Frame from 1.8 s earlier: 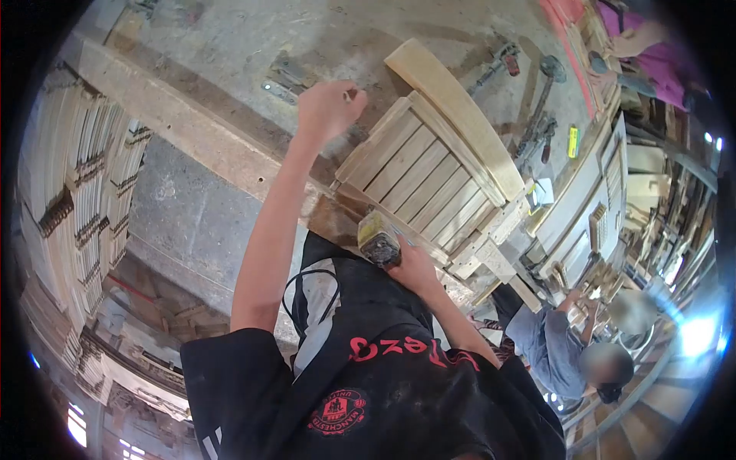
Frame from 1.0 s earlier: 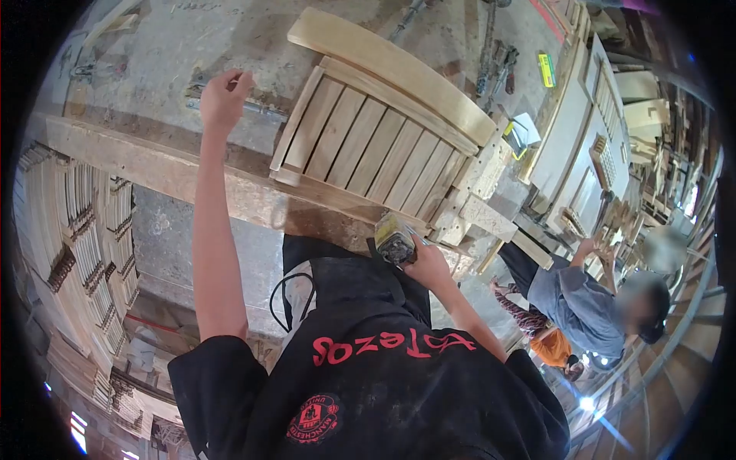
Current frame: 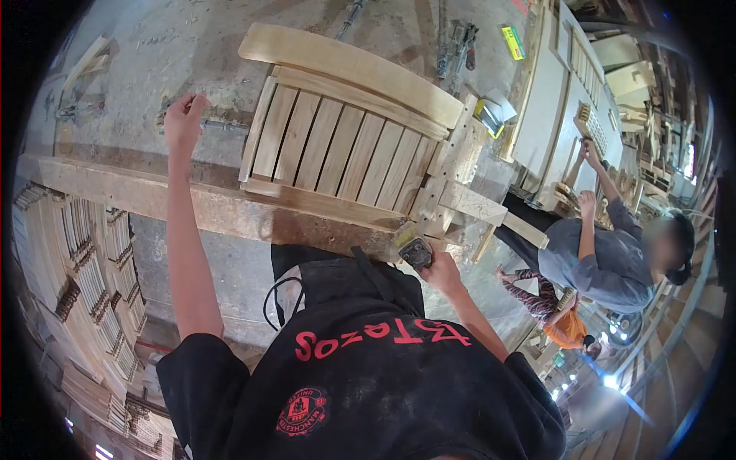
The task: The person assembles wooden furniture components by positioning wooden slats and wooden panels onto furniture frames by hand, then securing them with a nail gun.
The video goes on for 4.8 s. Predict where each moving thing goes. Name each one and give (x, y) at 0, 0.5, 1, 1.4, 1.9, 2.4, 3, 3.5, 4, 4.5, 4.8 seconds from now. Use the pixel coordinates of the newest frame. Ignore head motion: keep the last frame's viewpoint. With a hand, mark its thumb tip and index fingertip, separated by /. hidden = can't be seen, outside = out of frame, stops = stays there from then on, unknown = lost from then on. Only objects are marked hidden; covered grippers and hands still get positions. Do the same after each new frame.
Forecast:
yellow-grey pneumatic nail gun: (413, 248) (380, 179) (299, 88) (392, 164) (471, 207) (379, 102) (401, 144) (431, 191) (374, 99) (321, 59) (322, 61)
metal toggle clamp with red handle: (201, 120) (192, 122) (183, 126) (185, 123) (172, 120) stops
left hand: (203, 93)/(205, 103) (203, 96)/(202, 101) (197, 99)/(199, 104) (197, 98)/(197, 103) (194, 13)/(191, 5) (262, 163)/(263, 165) (222, 128)/(224, 130) (331, 90)/(313, 106) (322, 108)/(308, 114) (311, 126)/(303, 120) (310, 124)/(303, 121)
right hand: (416, 266)/(424, 240) (374, 187)/(377, 195) (292, 87)/(302, 98) (390, 166)/(393, 175) (480, 202)/(472, 209) (374, 101)/(377, 106) (397, 146)/(399, 160) (428, 191)/(427, 197) (370, 102)/(378, 111) (312, 72)/(326, 71) (314, 74)/(327, 73)

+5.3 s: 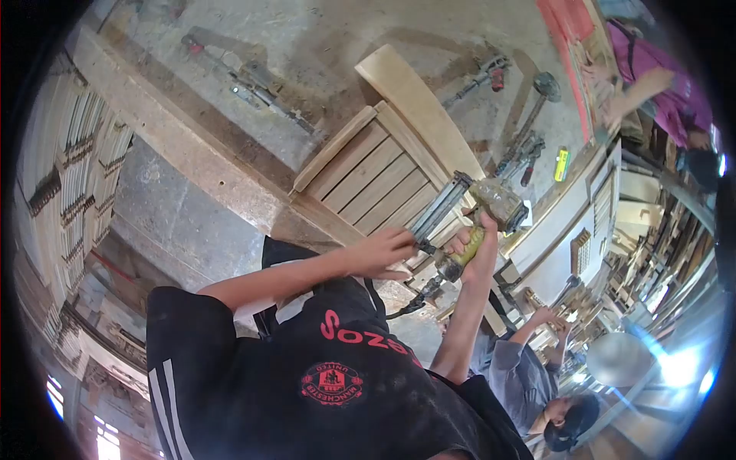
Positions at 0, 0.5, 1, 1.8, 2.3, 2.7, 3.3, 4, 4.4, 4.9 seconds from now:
yellow-grey pneumatic nail gun: (474, 215) (485, 246) (481, 257) (416, 143) (438, 191) (432, 194) (432, 197) (432, 195) (432, 196) (481, 268)
left hand: (405, 269)/(413, 253) (409, 279)/(412, 271) (411, 256)/(408, 245) (381, 141)/(388, 144) (413, 188)/(418, 191) (409, 196)/(417, 192) (408, 196)/(417, 190) (408, 195)/(416, 188) (408, 195)/(416, 190) (453, 220)/(445, 237)
right hand: (485, 214)/(467, 214) (500, 246)/(481, 242) (497, 255)/(480, 251) (426, 137)/(415, 152) (449, 182)/(436, 192) (443, 187)/(431, 195) (441, 190)/(430, 198) (439, 189)/(430, 199) (439, 190)/(429, 199) (501, 274)/(481, 264)

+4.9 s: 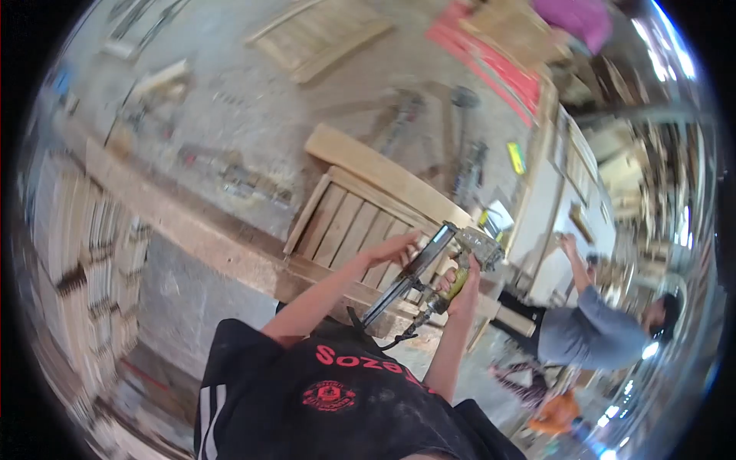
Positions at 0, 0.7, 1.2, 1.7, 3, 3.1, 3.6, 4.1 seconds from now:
yellow-grey pneumatic nail gun: (454, 260) (462, 329) (473, 319) (464, 308) (474, 305) stops
left hand: (416, 233)/(420, 253) (406, 304)/(407, 315) (443, 282)/(446, 296) (446, 283)/(453, 303) (444, 273)/(451, 288) (443, 273)/(449, 287) (449, 282)/(450, 296) (386, 194)/(390, 202)
right hand: (474, 256)/(454, 257) (480, 337)/(469, 329) (495, 328)/(487, 323) (476, 311)/(464, 309) (448, 319)/(447, 310) (446, 319)/(446, 309) (463, 332)/(464, 334) (475, 334)/(484, 333)

